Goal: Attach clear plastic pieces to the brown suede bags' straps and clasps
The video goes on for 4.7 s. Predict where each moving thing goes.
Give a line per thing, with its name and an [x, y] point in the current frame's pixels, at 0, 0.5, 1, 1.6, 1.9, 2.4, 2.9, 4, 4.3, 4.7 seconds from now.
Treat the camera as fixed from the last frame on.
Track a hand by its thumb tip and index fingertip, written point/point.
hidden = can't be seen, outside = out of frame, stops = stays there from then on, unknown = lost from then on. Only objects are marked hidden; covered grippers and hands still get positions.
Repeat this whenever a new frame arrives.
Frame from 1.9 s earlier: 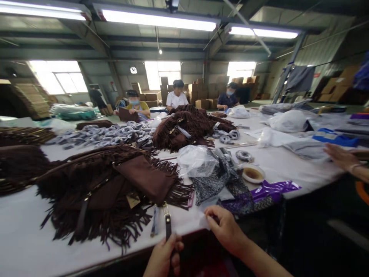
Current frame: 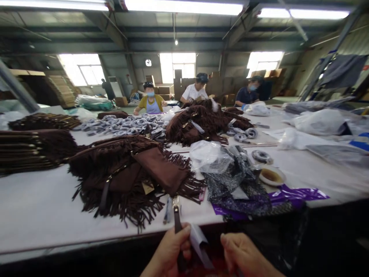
clear plastic strap sleeve: [200, 245] [194, 240] [198, 251] [203, 260] [206, 261] [207, 266] [202, 252] [202, 262] [193, 255] [194, 264]
left hand: [192, 227]/[186, 233] [186, 237]/[183, 241] unknown
right hand: [224, 229]/[232, 257] [196, 220]/[193, 218] [193, 242]/[199, 253] [199, 258]/[202, 267] [200, 259]/[204, 272] [202, 256]/[201, 266] [201, 248]/[196, 253] [200, 253]/[200, 260] [192, 249]/[191, 251] [192, 248]/[194, 257]

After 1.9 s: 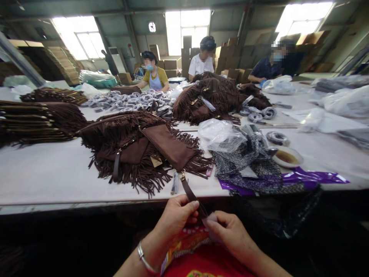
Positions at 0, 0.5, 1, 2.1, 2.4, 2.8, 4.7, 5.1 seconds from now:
brown suede fringed bag with wrist strap: [170, 146] [169, 146] [170, 147] [168, 148] [168, 149] [167, 148] [171, 154] [173, 157]
clear plastic strap sleeve: [210, 224] [211, 227] [208, 217] [207, 224] [199, 218] [200, 225] [201, 213] [201, 215]
left hand: [201, 202]/[199, 206] [201, 204]/[200, 207] [204, 210]/[203, 213] [199, 200]/[197, 205] [199, 204]/[198, 206] [185, 186]/[190, 192] [190, 179]/[193, 180] [181, 176]/[183, 179]
right hand: [206, 221]/[209, 231] [208, 219]/[205, 227] [207, 213]/[201, 216] [206, 217]/[205, 222] [198, 213]/[197, 215] [198, 213]/[200, 220] [189, 184]/[189, 190] [189, 186]/[190, 193]

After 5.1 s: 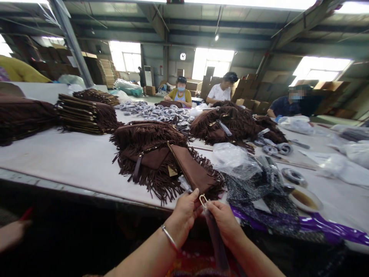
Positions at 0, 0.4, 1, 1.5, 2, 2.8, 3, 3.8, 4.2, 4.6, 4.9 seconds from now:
brown suede fringed bag with wrist strap: [194, 171] [196, 174] [196, 177] stops
clear plastic strap sleeve: [214, 235] [215, 232] [215, 236] [215, 239] [213, 238] [207, 235] [207, 235] [204, 228] [199, 224] [197, 221] [199, 220]
left hand: [199, 191]/[200, 194] [206, 195]/[203, 195] [205, 204]/[200, 202] [204, 214]/[205, 217] [202, 218]/[205, 221] [196, 213]/[200, 216] [197, 215]/[201, 216] [204, 230]/[203, 234] [205, 230]/[205, 227] [203, 231]/[199, 230] [200, 223]/[198, 235]
right hand: [206, 202]/[205, 210] [208, 199]/[206, 207] [205, 205]/[206, 213] [205, 209]/[205, 209] [206, 208]/[207, 212] [206, 229]/[204, 228] [207, 236]/[205, 237] [203, 244]/[199, 252] [214, 215]/[208, 210] [209, 208]/[208, 212] [211, 205]/[211, 210]

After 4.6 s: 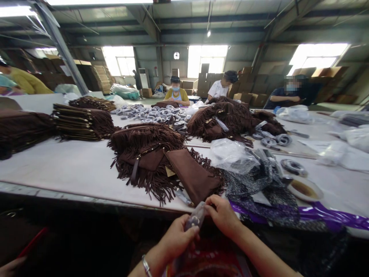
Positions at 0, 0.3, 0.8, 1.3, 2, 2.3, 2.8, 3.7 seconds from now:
clear plastic strap sleeve: [195, 219] [197, 218] [198, 217] [197, 219] [195, 228] [194, 235] [197, 229] [200, 225]
left hand: [201, 228]/[198, 227] [197, 220]/[197, 233] [200, 221]/[201, 231] [201, 223]/[198, 235] [200, 229]/[198, 240] [201, 233]/[199, 246] [197, 228]/[199, 239] [200, 230]/[199, 246]
right hand: [207, 205]/[206, 209] [209, 202]/[209, 207] [203, 207]/[200, 217] [215, 198]/[215, 199] [200, 221]/[191, 217] [193, 233]/[196, 233] [199, 244]/[197, 234] [202, 226]/[201, 232]

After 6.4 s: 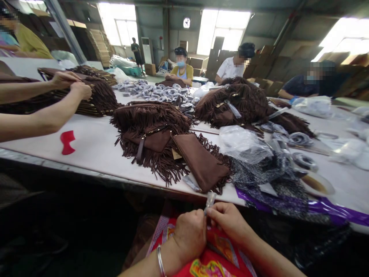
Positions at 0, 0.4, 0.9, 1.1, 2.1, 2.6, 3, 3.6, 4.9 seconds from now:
brown suede fringed bag with wrist strap: [200, 162] [200, 162] [200, 162] [200, 162] [203, 161] [206, 160] stops
clear plastic strap sleeve: [209, 205] [209, 207] [209, 209] [208, 210] [210, 207] [206, 202] [208, 202] [209, 199] [220, 209]
left hand: [203, 219]/[204, 224] [205, 220]/[206, 226] [205, 220]/[206, 226] [205, 218]/[205, 217] [211, 211]/[209, 224] [201, 204]/[206, 211] [204, 205]/[206, 214] [207, 210]/[204, 216] [216, 199]/[221, 203]
right hand: [206, 209]/[213, 223] [207, 211]/[203, 211] [208, 213]/[206, 195] [209, 213]/[208, 194] [212, 212]/[214, 204] [221, 206]/[217, 213] [209, 203]/[206, 210] [208, 203]/[204, 203] [216, 214]/[212, 219]

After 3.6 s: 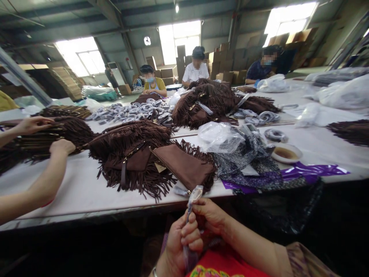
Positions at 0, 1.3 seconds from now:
clear plastic strap sleeve: [193, 202] [207, 208]
left hand: [191, 214]/[190, 222] [201, 200]/[206, 202]
right hand: [191, 208]/[191, 208] [205, 215]/[203, 220]

